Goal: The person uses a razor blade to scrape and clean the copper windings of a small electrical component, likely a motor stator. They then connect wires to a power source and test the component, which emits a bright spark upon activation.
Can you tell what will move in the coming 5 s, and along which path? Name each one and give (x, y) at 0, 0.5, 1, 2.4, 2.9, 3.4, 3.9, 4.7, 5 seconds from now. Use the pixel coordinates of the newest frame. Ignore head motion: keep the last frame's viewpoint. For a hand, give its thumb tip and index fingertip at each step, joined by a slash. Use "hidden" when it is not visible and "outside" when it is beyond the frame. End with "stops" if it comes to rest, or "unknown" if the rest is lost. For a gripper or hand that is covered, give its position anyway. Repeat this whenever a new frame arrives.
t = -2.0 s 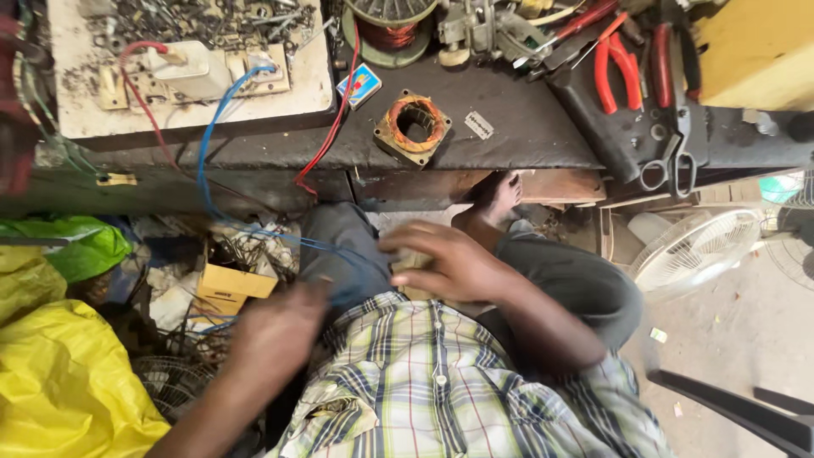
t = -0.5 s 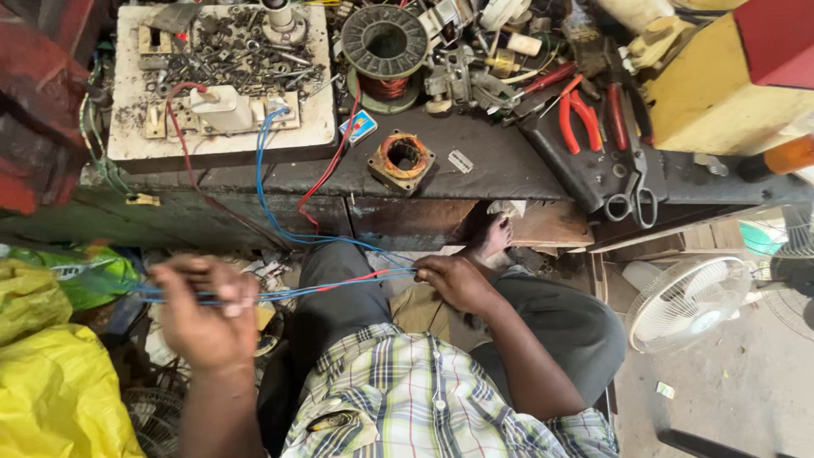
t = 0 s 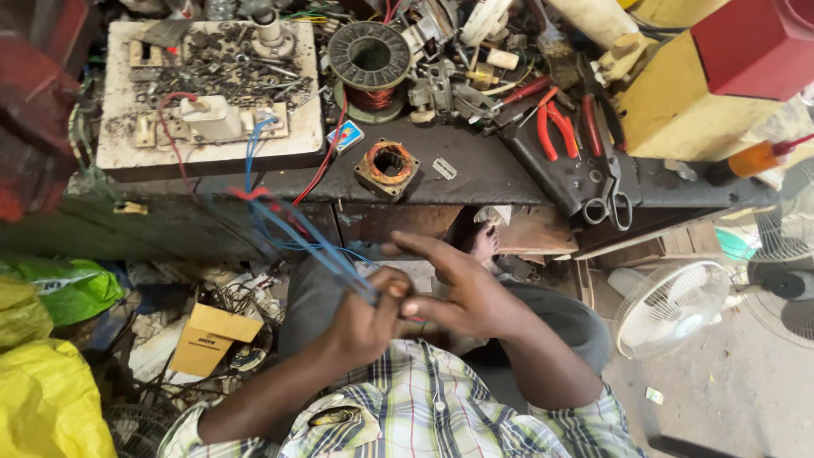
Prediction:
blue wire lead with red tape: (333, 261) (468, 255) (511, 266) (444, 65) (448, 14) (475, 62) (453, 34) outside outside
left hand: (398, 285)/(406, 295) (454, 297)/(443, 287) (447, 332)/(439, 321) (187, 34)/outside outside (497, 121)/(503, 95) (571, 85)/(570, 89) (467, 62)/(477, 58) (423, 41)/(428, 29)
right hand: (410, 306)/(405, 231) (480, 151)/(477, 110) (684, 107)/(651, 105) (730, 136)/(711, 137) (699, 150)/(678, 147) (561, 148)/(547, 149) (513, 158)/(507, 162) (507, 55)/(508, 37) (422, 22)/(420, 10)

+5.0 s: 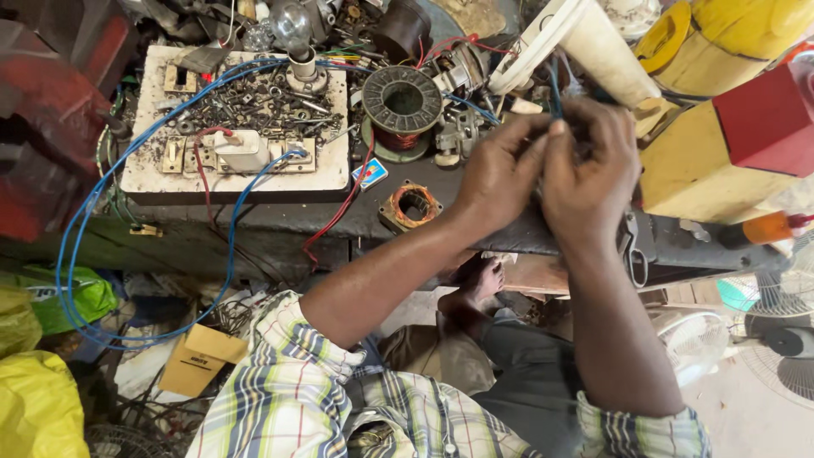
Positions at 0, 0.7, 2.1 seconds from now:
blue wire lead with red tape: (261, 62) (209, 45) hidden
left hand: (549, 134)/(554, 122) (447, 84)/(447, 71) (146, 79)/(139, 52)
right hand: (563, 125)/(564, 113) (443, 62)/(443, 49) unknown

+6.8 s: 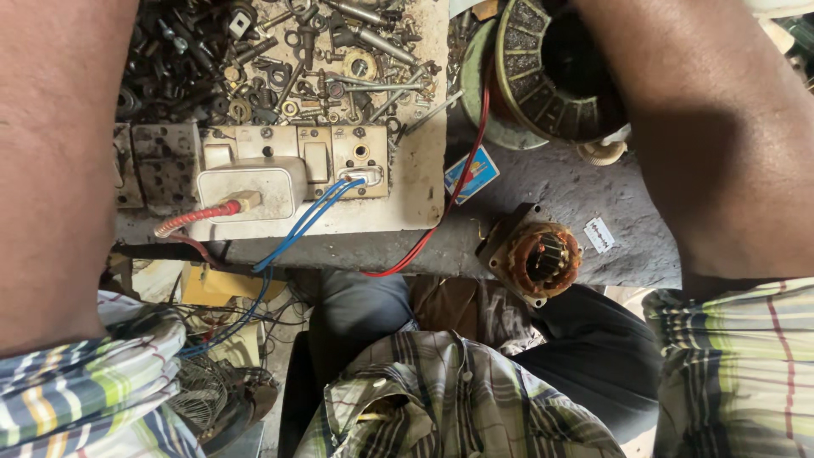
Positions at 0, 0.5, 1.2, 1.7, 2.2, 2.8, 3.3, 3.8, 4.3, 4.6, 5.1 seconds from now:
copper-wound motor stator: (534, 257) (534, 257) (534, 257) (534, 257) (534, 257) (534, 257) (534, 257) (534, 257) (534, 257) (534, 257) (603, 330)
razor blade: (598, 234) (598, 234) (598, 234) (598, 234) (598, 234) (598, 234) (598, 234) (598, 234) (598, 234) (598, 234) (624, 243)

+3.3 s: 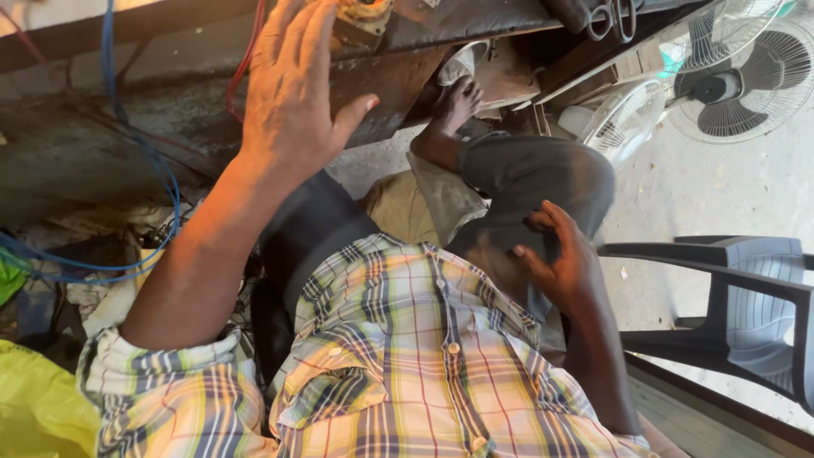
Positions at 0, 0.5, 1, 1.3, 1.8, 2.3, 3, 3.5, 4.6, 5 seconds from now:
copper-wound motor stator: (362, 18) (362, 18) (362, 18) (362, 18) (360, 88) (408, 145) (409, 152) (415, 154) (421, 165) (420, 165)
razor blade: (426, 57) (426, 57) (426, 57) (426, 57) (437, 56) (453, 68) (472, 100) (463, 112) (466, 121) (467, 123)
left hand: (370, 100)/(324, 6) (362, 114)/(315, 30) (359, 121)/outside (369, 121)/outside (392, 158)/(328, 39) (409, 191)/(416, 109) (404, 191)/(423, 120) (414, 193)/(425, 127) (411, 200)/(439, 141) (411, 198)/(438, 141)
right hand: (518, 249)/(548, 199) (454, 256)/(454, 196) (475, 220)/(471, 170) (450, 78)/(456, 38) (442, 67)/(450, 46) (452, 78)/(464, 63) (474, 106)/(486, 78) (465, 113)/(478, 85) (469, 123)/(480, 92) (470, 126)/(482, 94)

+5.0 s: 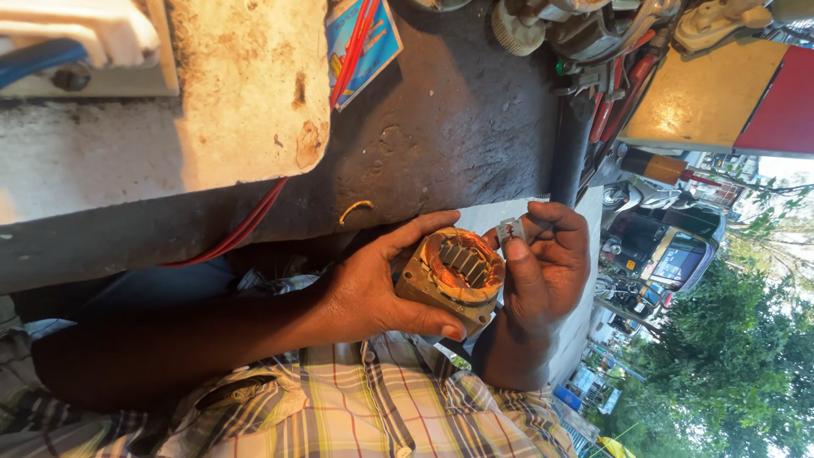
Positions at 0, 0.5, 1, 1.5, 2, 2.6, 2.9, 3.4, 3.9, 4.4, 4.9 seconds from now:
copper-wound motor stator: (454, 276) (451, 278) (451, 279) (444, 284) (426, 264) (414, 287) (415, 287) (410, 286) (408, 286) (408, 286) (406, 279)
razor blade: (510, 233) (507, 236) (503, 239) (501, 252) (491, 244) (463, 258) (457, 257) (446, 257) (436, 253) stops
left hand: (451, 333)/(456, 221) (450, 332)/(458, 222) (450, 342)/(453, 222) (440, 341)/(451, 248) (421, 302)/(413, 241) (399, 338)/(405, 221) (405, 342)/(405, 223) (409, 337)/(397, 222) (413, 339)/(390, 220) (414, 341)/(391, 221) (404, 331)/(392, 214)
right hand: (517, 243)/(537, 206) (512, 247)/(532, 211) (510, 247)/(527, 213) (507, 261)/(524, 228) (495, 256)/(510, 223) (473, 269)/(478, 233) (472, 269)/(476, 235) (460, 265)/(451, 253) (450, 267)/(440, 251) stops

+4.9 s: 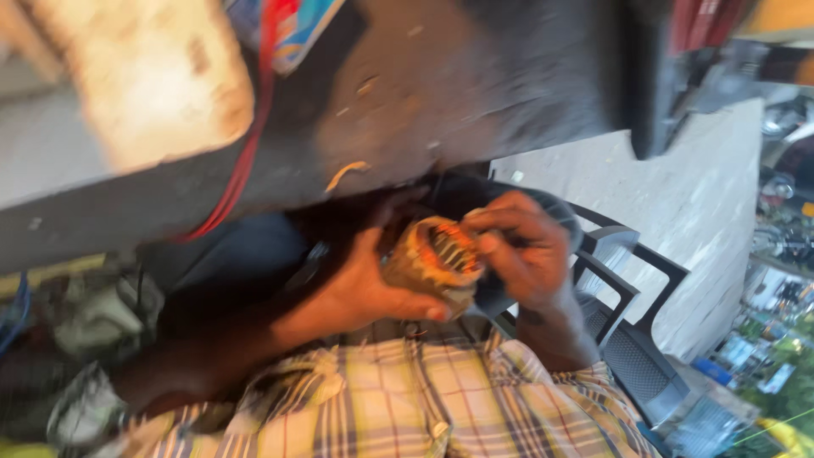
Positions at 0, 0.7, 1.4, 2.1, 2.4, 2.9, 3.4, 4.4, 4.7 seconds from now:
copper-wound motor stator: (435, 263) (426, 245) (434, 252) (441, 252) (437, 254) (436, 256) (438, 258) (435, 278) (434, 277)
razor blade: (472, 226) (539, 80) (550, 74) stops
small red-handled screwdriver: hidden hidden hidden (605, 209) (520, 225) (498, 235) (492, 242) (471, 267) (488, 261)
left hand: (438, 318)/(421, 195) (434, 296)/(408, 173) (437, 307)/(428, 208) (447, 311)/(430, 204) (446, 314)/(430, 206) (448, 322)/(435, 215) (446, 327)/(430, 207) (432, 336)/(431, 210) (429, 332)/(430, 212)
right hand: (483, 243)/(471, 228) (558, 93)/(572, 83) outside (644, 212)/(660, 189) (500, 234)/(489, 208) (492, 243)/(475, 212) (490, 253)/(476, 224) (495, 285)/(472, 259) (490, 279)/(472, 256)

